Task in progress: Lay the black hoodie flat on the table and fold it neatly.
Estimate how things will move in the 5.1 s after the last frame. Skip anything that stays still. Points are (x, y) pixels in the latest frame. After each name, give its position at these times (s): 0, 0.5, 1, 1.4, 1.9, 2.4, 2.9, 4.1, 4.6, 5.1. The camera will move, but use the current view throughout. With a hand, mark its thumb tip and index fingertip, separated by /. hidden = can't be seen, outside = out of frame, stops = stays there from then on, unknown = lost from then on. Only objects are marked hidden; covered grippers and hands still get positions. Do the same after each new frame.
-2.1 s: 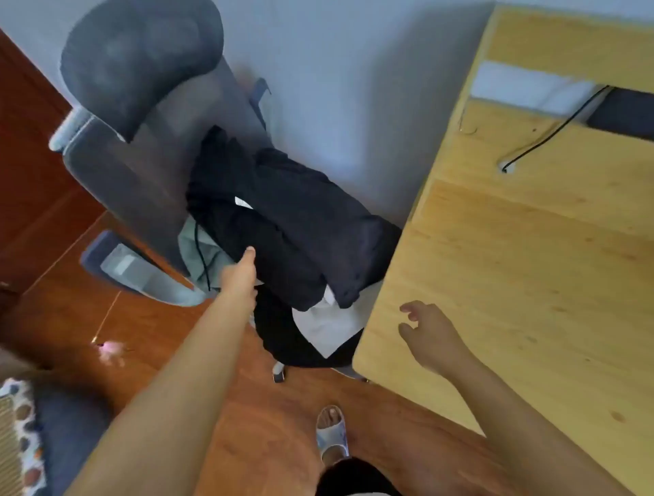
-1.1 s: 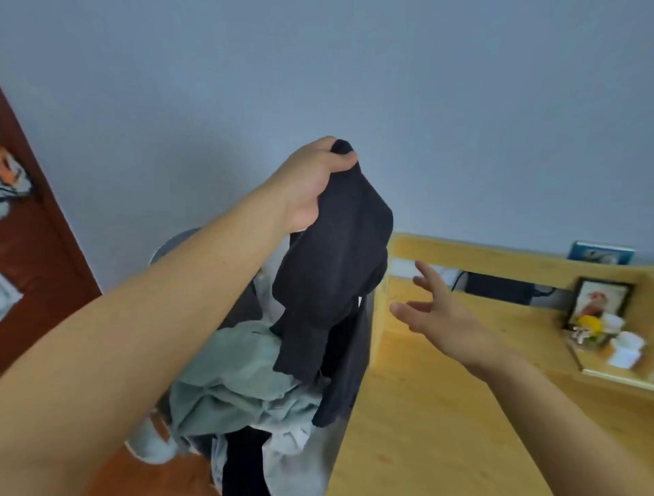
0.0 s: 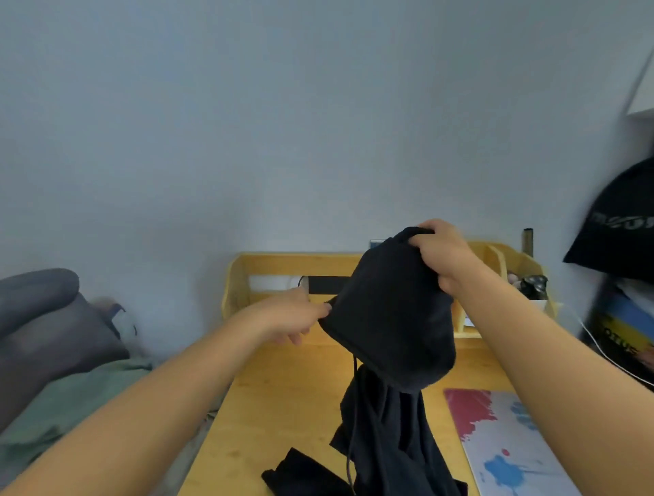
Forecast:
black hoodie: (388, 368) (357, 375) (368, 307) (378, 278) (410, 433) (434, 422) (423, 424) (450, 464) (397, 325) (360, 403)
left hand: (330, 310)/(315, 307) (344, 256)/(349, 264) (286, 160)/(287, 165) (341, 178)/(304, 151) (329, 422)/(338, 412) (384, 408)/(390, 433) (363, 341)/(368, 337) outside (281, 211)/(281, 228) (285, 369)/(274, 380)
right hand: (411, 243)/(406, 235) (434, 232)/(432, 226) (413, 256)/(394, 253) (416, 182)/(398, 182) (458, 326)/(443, 322) (473, 272)/(452, 266) (472, 282)/(454, 280) (484, 310)/(472, 312) (523, 184)/(512, 188) (466, 320)/(460, 328)

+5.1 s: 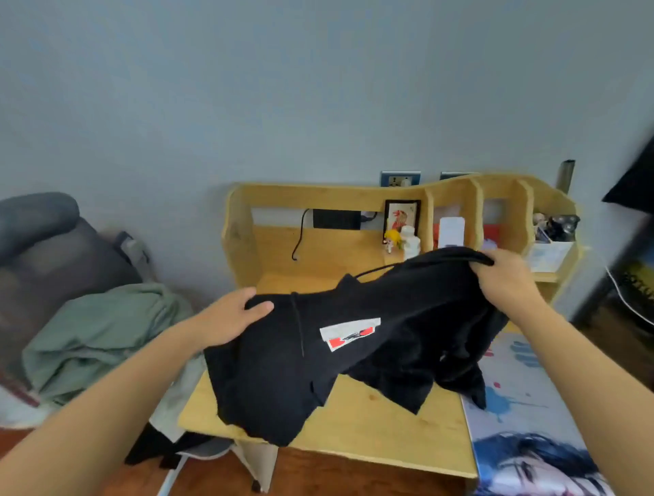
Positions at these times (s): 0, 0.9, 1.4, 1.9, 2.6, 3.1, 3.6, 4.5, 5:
black hoodie: (353, 337) (337, 380) (339, 296) (329, 317) (315, 400) (306, 386) (306, 347) (316, 361) (329, 362)
left hand: (276, 301)/(267, 311) (236, 325)/(243, 333) (214, 193)/(200, 200) (215, 176)/(187, 177) (247, 382)/(242, 381) (251, 376)/(243, 371) (266, 314)/(258, 318) (252, 344)/(263, 315) (334, 404)/(333, 382)
right hand: (477, 260)/(469, 269) (449, 308)/(444, 315) (528, 189)/(514, 188) (478, 166)/(479, 175) (407, 410)/(407, 408) (329, 307)/(359, 294) (333, 237)/(333, 232) (424, 389)/(443, 369) (521, 394)/(521, 399)

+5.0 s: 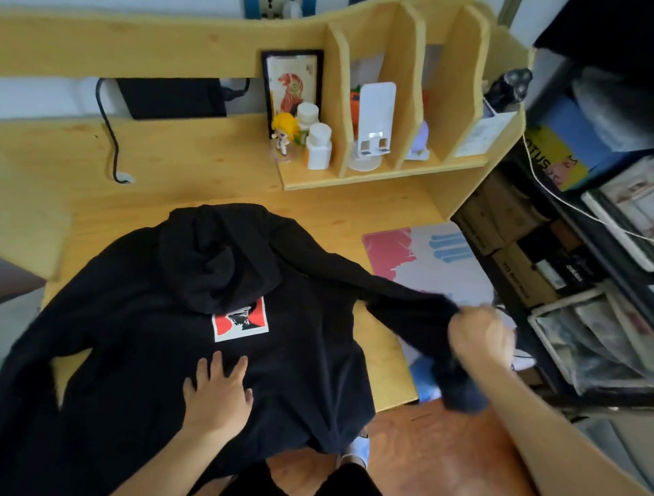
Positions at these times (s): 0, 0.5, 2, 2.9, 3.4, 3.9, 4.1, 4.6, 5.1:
black hoodie: (230, 343) (262, 327) (284, 353) (265, 366) (273, 355) (284, 328) (288, 328) (270, 325) (241, 337)
left hand: (252, 387)/(243, 354) (327, 267)/(321, 245) (146, 494)/outside outside (140, 374)/(143, 349) (148, 298)/(136, 282) (207, 314)/(190, 292) (214, 336)/(197, 312) (183, 336)/(184, 333)
right hand: (467, 318)/(463, 318) (460, 295)/(466, 299) (424, 368)/(429, 338) (280, 413)/(273, 371) (298, 338)/(297, 313) (321, 278)/(326, 250) (334, 286)/(336, 257) (278, 295)/(273, 294) (265, 279)/(253, 278)

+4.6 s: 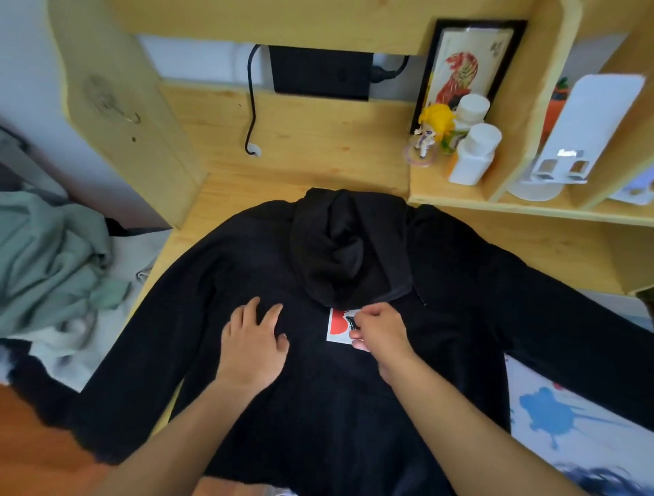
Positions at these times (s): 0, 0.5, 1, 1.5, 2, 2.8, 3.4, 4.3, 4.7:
black hoodie: (342, 348) (308, 356) (325, 365) (307, 374) (320, 391) (314, 391) (309, 396) (312, 387) (314, 387)
left hand: (284, 334)/(276, 303) (254, 328)/(257, 321) (264, 326)/(262, 322) (289, 300)/(286, 266) (305, 146)/(315, 165) (259, 151)/(276, 153) (264, 143)/(275, 148) (252, 99)/(266, 129) (316, 154)/(307, 135)
right hand: (361, 318)/(357, 314) (353, 304)/(341, 296) (365, 355)/(357, 348) (329, 264)/(344, 270) (390, 72)/(384, 107) (323, 252)/(335, 228) (339, 233)/(343, 239) (504, 120)/(476, 105) (449, 148)/(432, 154)

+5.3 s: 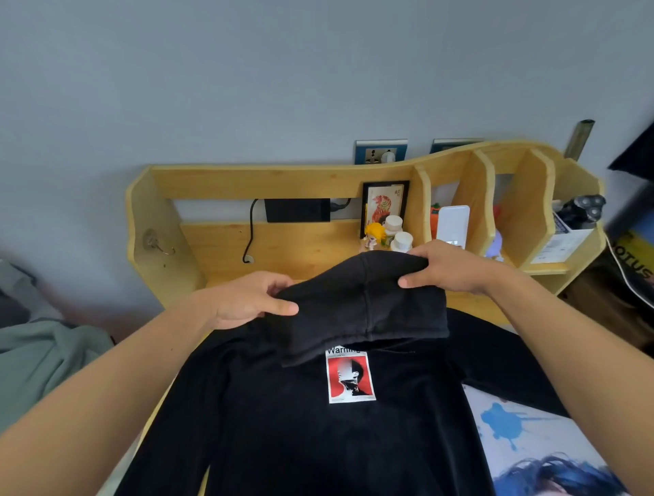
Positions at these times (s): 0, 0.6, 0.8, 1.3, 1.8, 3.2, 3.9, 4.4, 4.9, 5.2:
black hoodie: (342, 404) (343, 410) (341, 407) (343, 408) (343, 416) (344, 422) (350, 423) (347, 416) (344, 415) (345, 409)
left hand: (297, 309)/(304, 302) (354, 317)/(340, 307) (360, 328)/(346, 314) (284, 275)/(290, 295) (291, 357)/(294, 351) (306, 408)/(305, 411) (284, 372)/(289, 385) (267, 372)/(266, 378) (316, 410)/(318, 426) (336, 423)/(332, 431)
right hand: (397, 280)/(393, 277) (373, 271)/(369, 286) (361, 271)/(364, 286) (390, 275)/(397, 287) (409, 338)/(404, 336) (392, 400)/(389, 402) (396, 368)/(394, 382) (418, 362)/(421, 362) (390, 411)/(387, 418) (367, 431)/(371, 422)

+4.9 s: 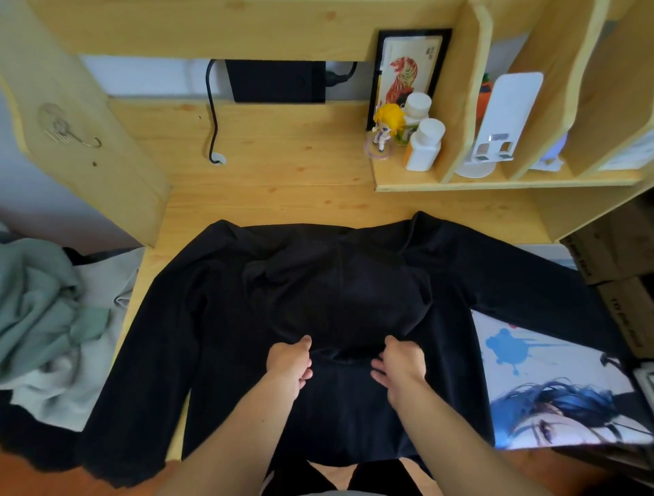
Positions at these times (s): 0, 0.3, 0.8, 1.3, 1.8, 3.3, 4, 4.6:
black hoodie: (337, 343) (338, 337) (338, 336) (338, 340) (336, 344) (323, 308) (328, 297) (321, 297)
left hand: (306, 337)/(307, 352) (328, 352)/(323, 361) (319, 343)/(320, 319) (316, 373)/(317, 340) (314, 362)/(307, 364) (304, 250)/(301, 231) (266, 201)/(260, 196) (291, 233)/(283, 211)
right hand: (389, 340)/(385, 346) (362, 359)/(367, 350) (345, 342)/(351, 341) (381, 355)/(382, 336) (384, 314)/(389, 302) (329, 252)/(342, 226) (386, 213)/(390, 203) (335, 236)/(349, 212)

